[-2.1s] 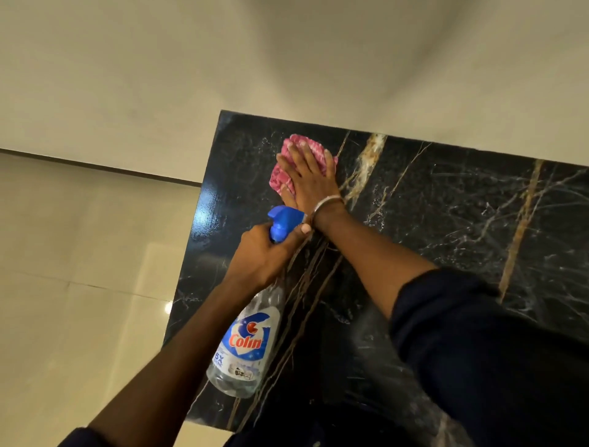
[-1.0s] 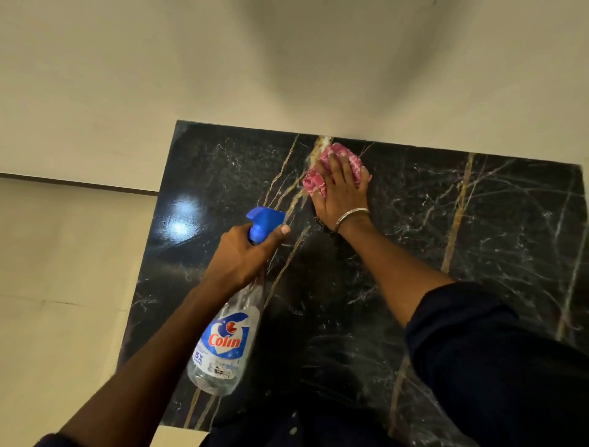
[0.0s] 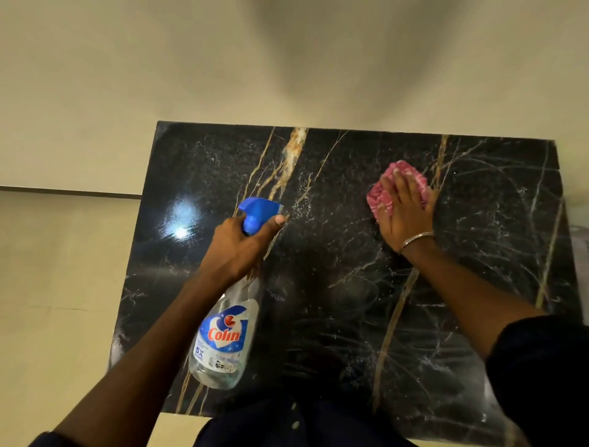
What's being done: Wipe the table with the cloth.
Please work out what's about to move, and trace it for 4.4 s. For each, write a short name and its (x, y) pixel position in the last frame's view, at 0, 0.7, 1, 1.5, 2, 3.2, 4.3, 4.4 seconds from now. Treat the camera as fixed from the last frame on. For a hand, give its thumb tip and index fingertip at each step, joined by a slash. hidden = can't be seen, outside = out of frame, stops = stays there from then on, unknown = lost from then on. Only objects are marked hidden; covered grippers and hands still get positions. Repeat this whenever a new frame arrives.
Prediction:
pink checked cloth: (399, 187) (386, 208) (308, 218) (358, 243) (359, 245) (368, 240) (294, 209) (316, 183)
clear Colin spray bottle with blue nozzle: (235, 299) (202, 295) (200, 297) (212, 311) (228, 325) (239, 341) (200, 318) (197, 316)
left hand: (277, 215)/(266, 232) (249, 216)/(241, 235) (251, 221)/(239, 241) (267, 239)/(258, 253) (279, 245)/(270, 260) (282, 253)/(273, 267) (244, 232)/(236, 252) (241, 229)/(234, 247)
right hand: (381, 207)/(387, 180) (361, 221)/(382, 200) (284, 238)/(303, 210) (334, 253)/(356, 228) (336, 260)/(353, 230) (343, 254)/(362, 226) (279, 237)/(282, 207) (298, 204)/(308, 176)

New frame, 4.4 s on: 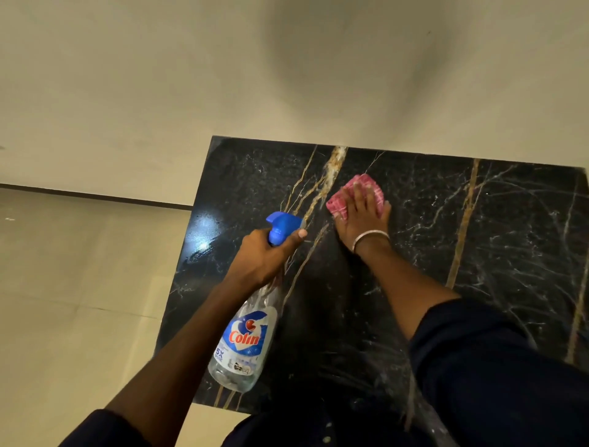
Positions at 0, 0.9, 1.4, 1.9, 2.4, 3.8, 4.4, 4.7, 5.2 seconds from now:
pink checked cloth: (355, 196) (425, 265) (447, 263) (460, 305) (464, 306) (361, 332) (343, 329) (351, 284) (328, 386)
clear Colin spray bottle with blue nozzle: (254, 306) (293, 327) (309, 356) (339, 392) (374, 396) (289, 359) (274, 348) (274, 356) (289, 357)
left hand: (298, 230)/(287, 247) (338, 248)/(327, 261) (358, 270)/(344, 282) (406, 318)/(385, 324) (463, 330)/(418, 331) (340, 290)/(311, 289) (319, 275)/(302, 280) (324, 284)/(302, 288) (335, 287)/(317, 303)
right hand: (338, 215)/(347, 190) (402, 277)/(416, 254) (431, 277)/(434, 255) (502, 307)/(444, 275) (511, 311)/(446, 275) (356, 367)/(341, 334) (343, 364)/(323, 326) (343, 318)/(334, 284) (323, 431)/(306, 384)

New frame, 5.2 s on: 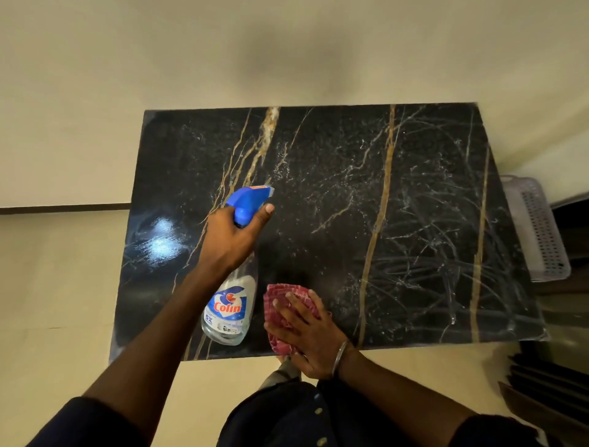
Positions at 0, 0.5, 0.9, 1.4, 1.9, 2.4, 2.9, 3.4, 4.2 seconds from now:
pink checked cloth: (289, 316) (372, 300) (311, 307) (363, 253) (405, 232) (339, 220) (321, 202) (381, 200) (343, 188)
clear Colin spray bottle with blue nozzle: (237, 275) (250, 270) (263, 271) (272, 266) (296, 265) (292, 268) (259, 238) (225, 223) (216, 220)
left hand: (268, 204)/(257, 226) (284, 202)/(272, 218) (300, 202)/(284, 223) (311, 197)/(296, 217) (335, 198)/(321, 216) (321, 196)/(306, 218) (302, 175)/(285, 198) (267, 167)/(254, 182) (256, 162)/(244, 179)
right hand: (290, 356)/(268, 318) (355, 333)/(358, 294) (303, 344)/(293, 302) (341, 279)/(350, 245) (387, 258)/(391, 228) (329, 251)/(330, 218) (298, 225)/(308, 200) (355, 214)/(372, 195) (317, 195)/(336, 174)

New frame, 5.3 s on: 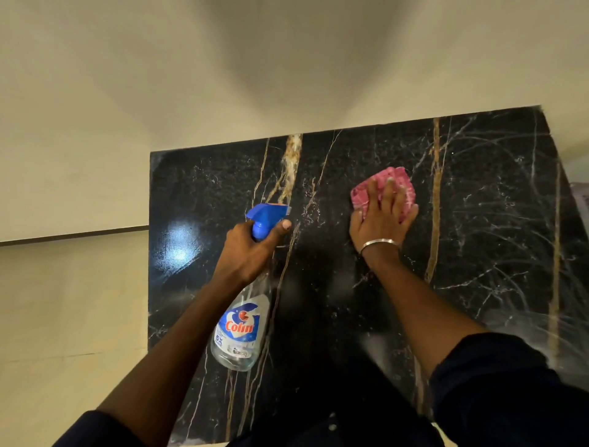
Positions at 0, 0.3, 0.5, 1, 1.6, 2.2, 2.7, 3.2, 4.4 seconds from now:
pink checked cloth: (383, 192) (316, 192) (310, 187) (325, 215) (354, 217) (383, 206) (384, 145) (408, 186) (478, 272)
clear Colin spray bottle with blue nozzle: (248, 293) (248, 284) (244, 279) (257, 274) (277, 271) (311, 266) (340, 250) (346, 251) (390, 365)
left hand: (284, 221)/(274, 239) (280, 209)/(267, 235) (269, 201)/(257, 228) (280, 201)/(270, 230) (304, 199)/(294, 221) (333, 193)/(325, 213) (362, 176)/(351, 198) (369, 179)/(356, 200) (450, 276)/(424, 298)
right hand: (357, 213)/(376, 183) (285, 208)/(312, 180) (287, 209)/(303, 178) (325, 248)/(309, 217) (355, 250)/(337, 220) (385, 237)/(369, 206) (383, 174)/(370, 146) (408, 216)/(393, 187) (504, 265)/(476, 261)

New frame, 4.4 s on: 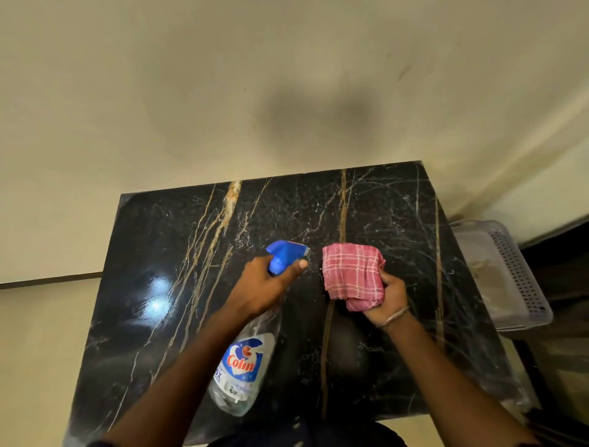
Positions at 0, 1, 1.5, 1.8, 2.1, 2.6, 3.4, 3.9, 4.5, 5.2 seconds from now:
pink checked cloth: (353, 274) (364, 271) (365, 266) (361, 261) (354, 241) (321, 214) (309, 267) (331, 197) (347, 286) (363, 312)
clear Colin spray bottle with blue nozzle: (255, 331) (288, 347) (278, 338) (287, 326) (273, 317) (262, 291) (264, 286) (259, 286) (267, 329) (275, 339)
left hand: (301, 261)/(287, 280) (345, 278)/(327, 295) (336, 272)/(319, 287) (342, 263)/(321, 280) (324, 257)/(311, 268) (298, 238)/(289, 250) (297, 232)/(287, 244) (290, 226)/(283, 237) (304, 266)/(293, 280) (319, 278)/(308, 290)
right hand: (369, 265)/(353, 266) (386, 267)/(364, 262) (388, 260)/(366, 255) (382, 254)/(361, 252) (357, 234)/(350, 229) (313, 229)/(306, 214) (301, 293)/(290, 265) (319, 211)/(318, 193) (336, 313)/(328, 282) (346, 335)/(348, 301)

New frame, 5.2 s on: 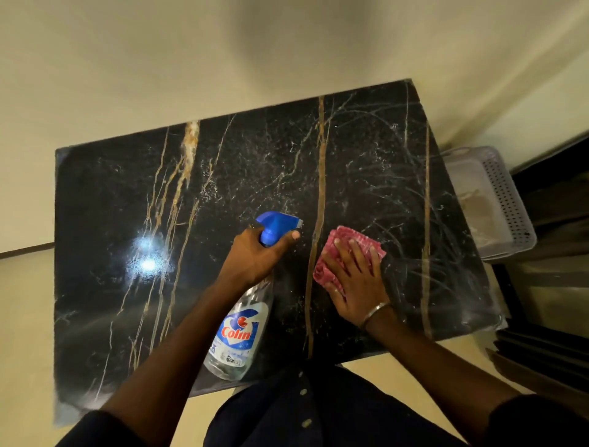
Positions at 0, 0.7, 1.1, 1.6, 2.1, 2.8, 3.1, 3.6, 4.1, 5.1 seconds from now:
pink checked cloth: (347, 258) (339, 255) (377, 327) (355, 220) (395, 296) (427, 294) (416, 306) (433, 274) (417, 243) (448, 218)
clear Colin spray bottle with blue nozzle: (248, 300) (252, 325) (268, 323) (280, 303) (303, 290) (313, 295) (328, 297) (319, 293) (309, 283) (297, 275)
left hand: (293, 230)/(283, 244) (308, 260)/(296, 272) (337, 275)/(323, 280) (341, 245)/(320, 250) (364, 237)/(346, 246) (380, 251)/(361, 259) (401, 255)/(379, 264) (384, 243)/(368, 250) (369, 228)/(352, 240) (353, 213)/(340, 223)
right hand: (330, 283)/(330, 249) (314, 277)/(318, 245) (351, 347)/(361, 313) (330, 243)/(335, 214) (372, 314)/(381, 282) (396, 304)/(412, 278) (392, 324)/(400, 292) (402, 285)/(419, 259) (396, 268)/(400, 233) (425, 229)/(435, 207)

